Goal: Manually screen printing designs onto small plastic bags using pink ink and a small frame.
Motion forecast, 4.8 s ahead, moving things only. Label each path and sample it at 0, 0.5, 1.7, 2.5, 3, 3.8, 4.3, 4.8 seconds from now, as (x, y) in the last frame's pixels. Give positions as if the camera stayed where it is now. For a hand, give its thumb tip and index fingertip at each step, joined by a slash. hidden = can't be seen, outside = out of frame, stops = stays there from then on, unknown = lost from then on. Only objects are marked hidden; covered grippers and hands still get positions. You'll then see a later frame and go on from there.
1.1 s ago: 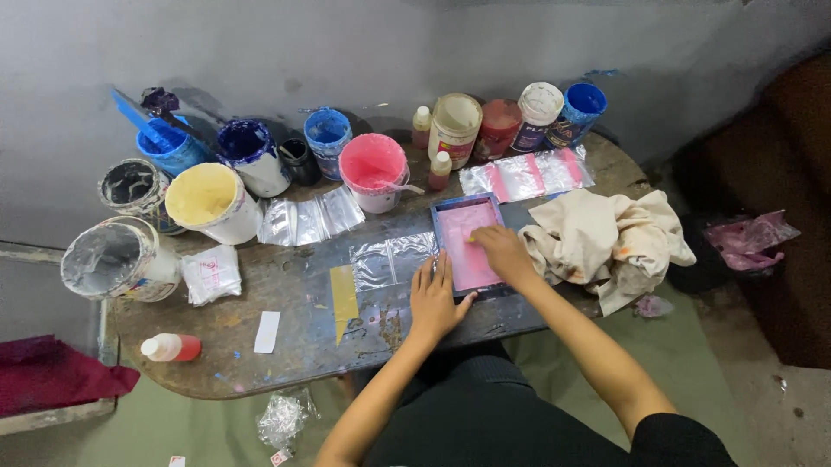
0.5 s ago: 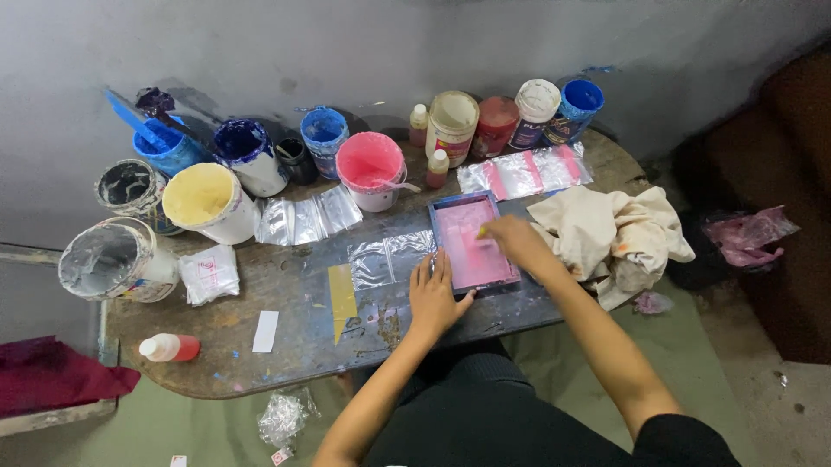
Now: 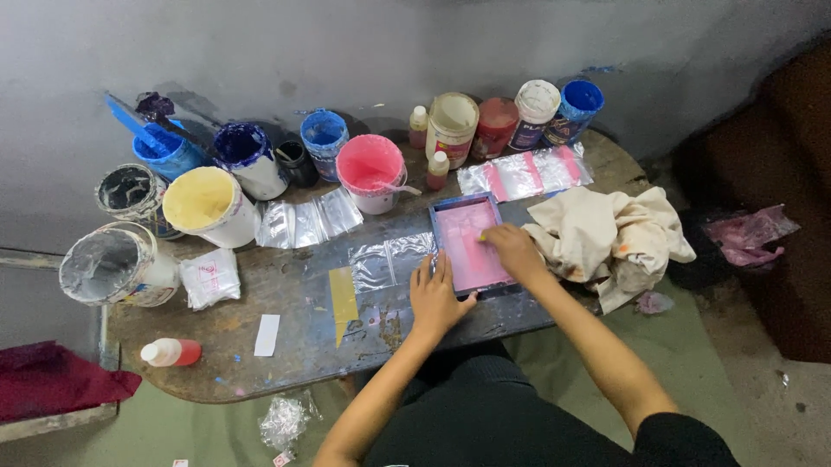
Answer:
small yellow sponge: (482, 239) (485, 232) (454, 218) (490, 238) (475, 223) (469, 214) (474, 259) (475, 213)
left hand: (473, 296)/(447, 260) (473, 294)/(447, 259) (474, 296)/(447, 260) (469, 294)/(446, 238) (458, 290)/(441, 229) stops
right hand: (493, 238)/(480, 239) (489, 233)/(484, 231) (456, 219)/(450, 218) (496, 243)/(488, 239) (484, 225)/(473, 222) (478, 213)/(467, 216) (481, 260)/(474, 263) (490, 218)/(473, 217)

